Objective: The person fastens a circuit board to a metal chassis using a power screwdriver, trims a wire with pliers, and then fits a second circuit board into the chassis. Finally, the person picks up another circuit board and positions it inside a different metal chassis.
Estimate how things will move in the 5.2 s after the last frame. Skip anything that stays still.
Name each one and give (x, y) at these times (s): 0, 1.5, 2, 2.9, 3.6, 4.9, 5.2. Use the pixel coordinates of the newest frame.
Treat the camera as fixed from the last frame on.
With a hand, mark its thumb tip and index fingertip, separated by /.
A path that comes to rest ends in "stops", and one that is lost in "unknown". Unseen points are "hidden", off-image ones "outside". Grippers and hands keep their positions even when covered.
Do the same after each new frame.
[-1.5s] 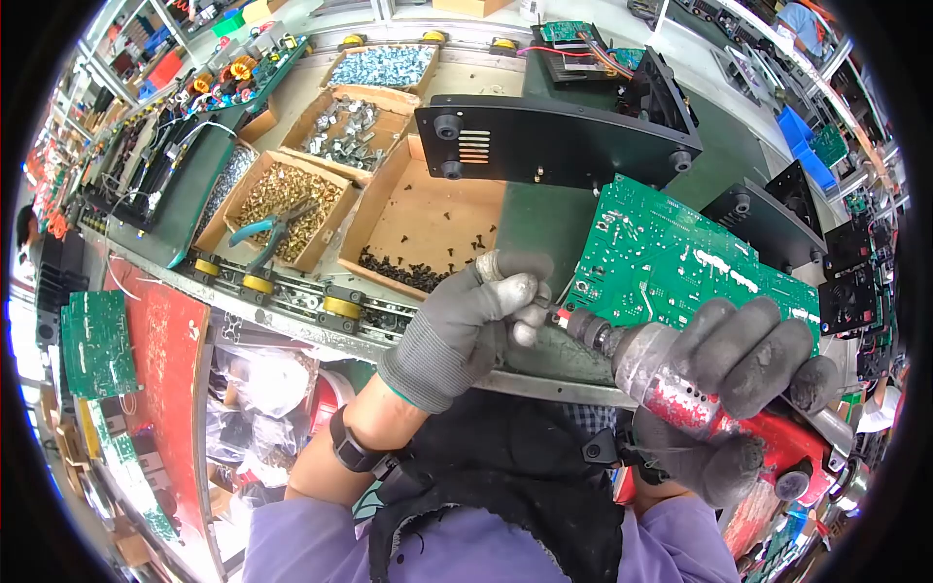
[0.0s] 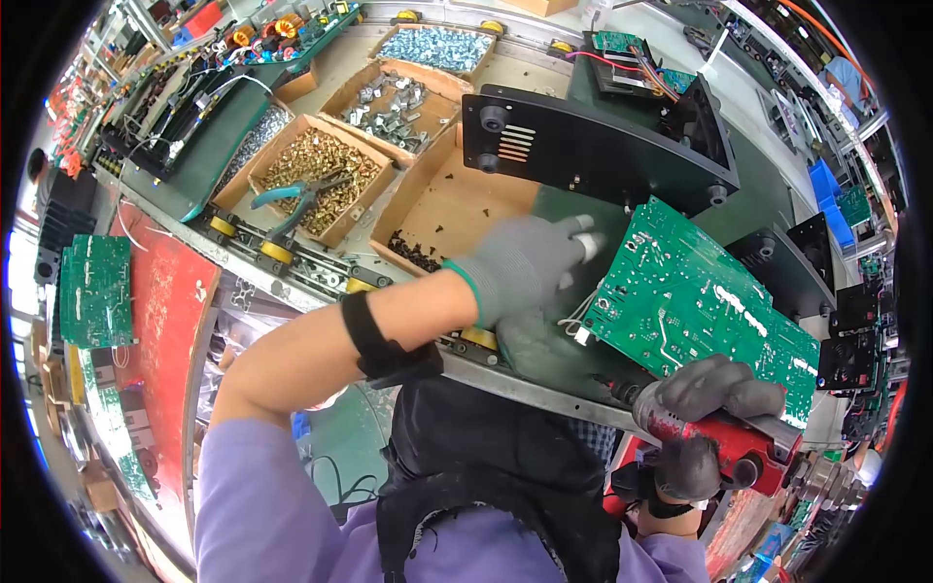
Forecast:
red pneumatic screwdriver: (710, 434) (753, 475) (785, 482) (834, 457) stops
left hand: (556, 267)/(590, 237) (429, 85)/(424, 82) (362, 262)/(351, 226) (696, 450)/(700, 440) (700, 450)/(699, 437) (694, 444)/(697, 434) (688, 434)/(696, 423)
right hand: (688, 464)/(739, 398) (712, 497)/(763, 449) (800, 522)/(831, 465) (834, 463)/(863, 415) (829, 478)/(863, 423) (818, 467)/(856, 418) (814, 455)/(853, 406)

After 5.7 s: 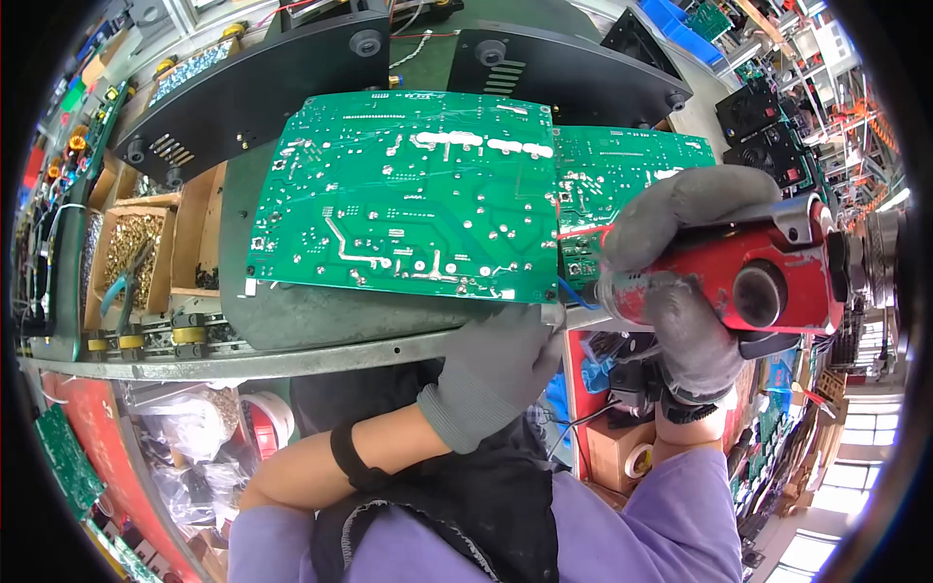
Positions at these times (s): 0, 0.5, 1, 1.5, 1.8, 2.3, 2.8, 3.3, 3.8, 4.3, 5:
red pneumatic screwdriver: (707, 274) (742, 246) (743, 244) (738, 249) (735, 251) (728, 247) (728, 255) (732, 256) (735, 254) (724, 265) (788, 264)
teal-handled pliers: (125, 280) (125, 280) (125, 280) (125, 280) (125, 280) (125, 280) (125, 280) (125, 280) (125, 280) (150, 348) (196, 430)
left hand: (552, 344)/(538, 337) (567, 315)/(563, 307) (588, 311)/(585, 306) (592, 294)/(592, 306) (597, 306)/(597, 301) (598, 309)/(593, 314) (599, 306)/(593, 306) (585, 303)/(583, 313) (563, 302)/(573, 303) (140, 259)/(131, 256) (209, 436)/(197, 390)
right hand: (639, 326)/(692, 159) (739, 246)/(736, 126) (712, 236)/(724, 127) (712, 252)/(712, 131) (706, 259)/(707, 138) (696, 248)/(694, 132) (694, 258)/(702, 147) (697, 266)/(708, 144) (704, 265)/(709, 142) (695, 264)/(720, 156) (801, 279)/(793, 164)

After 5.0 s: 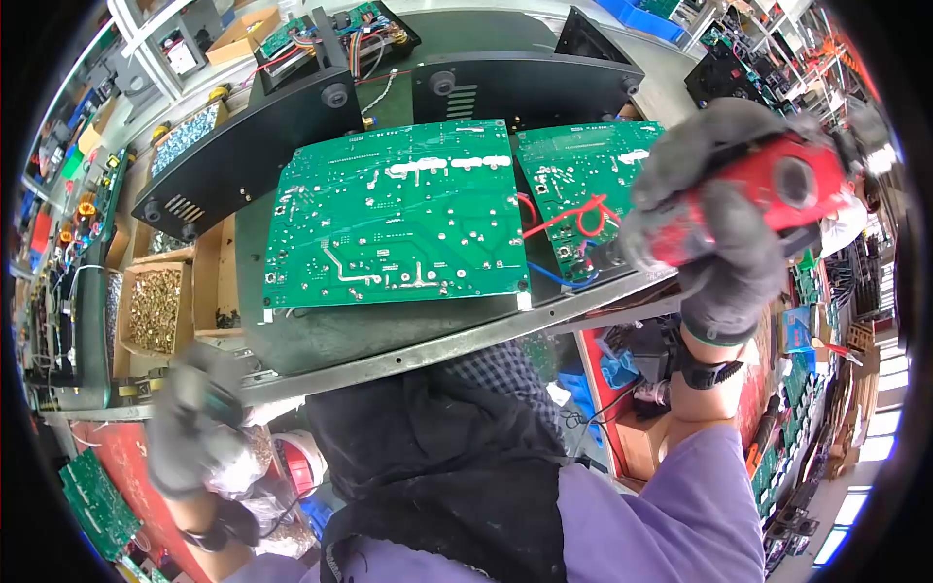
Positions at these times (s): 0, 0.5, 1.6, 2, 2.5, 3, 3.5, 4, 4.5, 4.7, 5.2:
red pneumatic screwdriver: (729, 204) (743, 293) (747, 321) stops
teal-handled pliers: (219, 401) (555, 405) (625, 327) (624, 304) (631, 299) (628, 287) (733, 243) hidden hidden hidden (770, 273)
left hand: (235, 440)/(225, 406) (536, 437)/(541, 409) (631, 259)/(625, 184) (597, 271)/(631, 181) (606, 251)/(629, 190) (597, 254)/(631, 194) (599, 178)/(633, 131) (161, 210)/(171, 172) (235, 287)/(232, 277) (230, 286)/(229, 276) (226, 257)/(225, 243)
right hand: (732, 210)/(708, 106) (726, 306)/(752, 282) (633, 368)/(645, 350) (651, 326)/(653, 313) (659, 311)/(663, 300) (663, 275)/(656, 257) (718, 242)/(723, 219) (705, 228)/(704, 210) (747, 251)/(746, 232) (757, 312)/(761, 289) (758, 310)/(767, 300)

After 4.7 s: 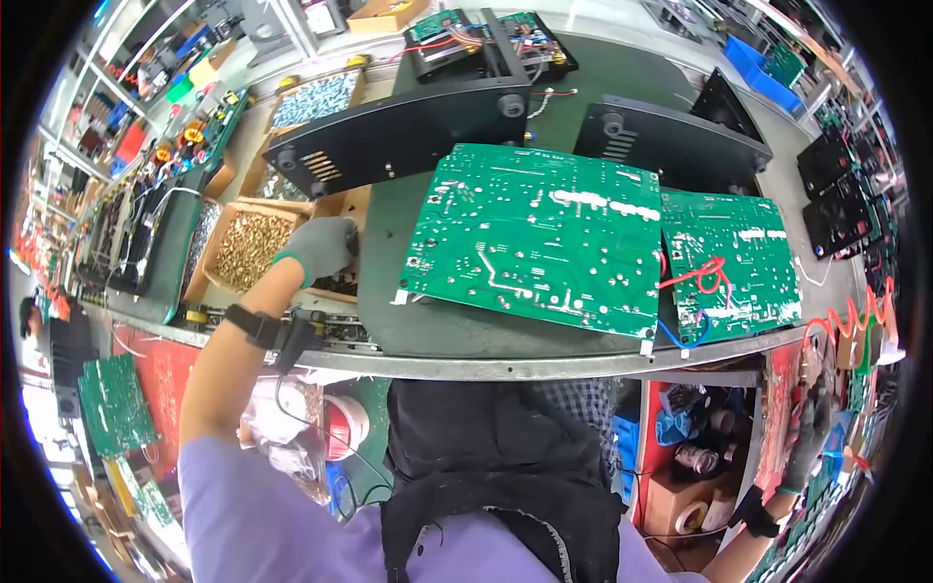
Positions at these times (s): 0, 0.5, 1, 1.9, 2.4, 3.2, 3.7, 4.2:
red pneumatic screwdriver: (803, 410) (803, 410) (806, 394) (402, 478) (330, 452) (100, 365) (110, 269) (227, 366)
left hand: (347, 251)/(347, 241) (358, 224)/(359, 211) (497, 418)/(488, 403) (493, 336)/(516, 371) (476, 321)/(503, 365) (310, 303)/(322, 320) (303, 176)/(298, 166) (226, 178)/(230, 166)
right hand: (811, 405)/(820, 383) (812, 403)/(821, 396) (785, 409)/(812, 394) (705, 491)/(732, 389) (616, 535)/(670, 425) (518, 444)/(580, 350) (512, 460)/(551, 360) (545, 457)/(588, 383)

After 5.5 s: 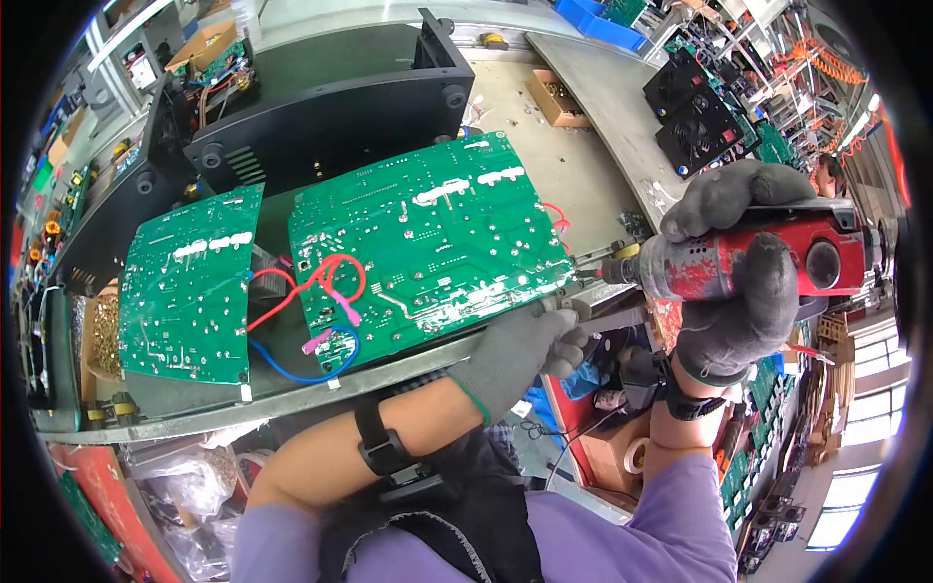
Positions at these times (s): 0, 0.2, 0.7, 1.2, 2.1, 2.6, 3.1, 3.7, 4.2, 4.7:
red pneumatic screwdriver: (736, 262) (724, 245) (713, 226) (692, 228) (688, 224) (686, 220) (688, 222) (689, 225) (686, 220) (749, 253)
left hand: (570, 315)/(583, 317) (562, 310)/(575, 312) (564, 306)/(578, 306) (565, 305)/(576, 302) (571, 298)/(580, 298) (570, 298)/(580, 298) (576, 289)/(585, 299) (580, 293)/(590, 298) (571, 283)/(581, 296) (581, 352)/(582, 342)
right hand: (775, 261)/(755, 169) (769, 247)/(744, 153) (744, 202)/(719, 122) (694, 202)/(691, 144) (677, 196)/(680, 146) (690, 197)/(680, 135) (679, 187)/(674, 141) (672, 193)/(676, 145) (674, 192)/(671, 141) (787, 247)/(764, 168)

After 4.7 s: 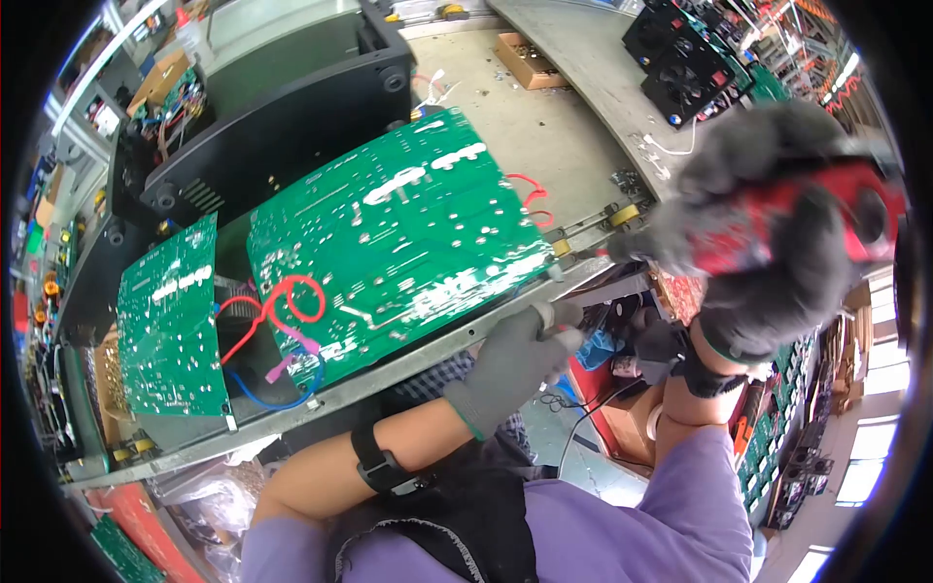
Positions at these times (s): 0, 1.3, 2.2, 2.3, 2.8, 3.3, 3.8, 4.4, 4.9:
red pneumatic screwdriver: (758, 226) (774, 386) (764, 240) (764, 234) (699, 186) (655, 183) (673, 183) (777, 232) (726, 277)
teal-handled pliers: hidden (664, 358) (492, 323) (491, 321) (495, 318) (500, 312) (507, 309) (488, 330) (180, 459)
left hand: (574, 338)/(577, 324) (647, 378)/(635, 377) (450, 392)/(460, 345) (459, 387)/(447, 364) (442, 385)/(445, 357) (459, 386)/(453, 360) (464, 380)/(459, 350) (455, 415)/(441, 375) (211, 537)/(173, 479)
right hand: (810, 219)/(767, 107) (777, 360)/(779, 358) (801, 220)/(794, 148) (813, 207)/(795, 132) (744, 152)/(683, 51) (686, 147)/(629, 52) (672, 160)/(647, 59) (824, 243)/(809, 128) (707, 280)/(728, 256)

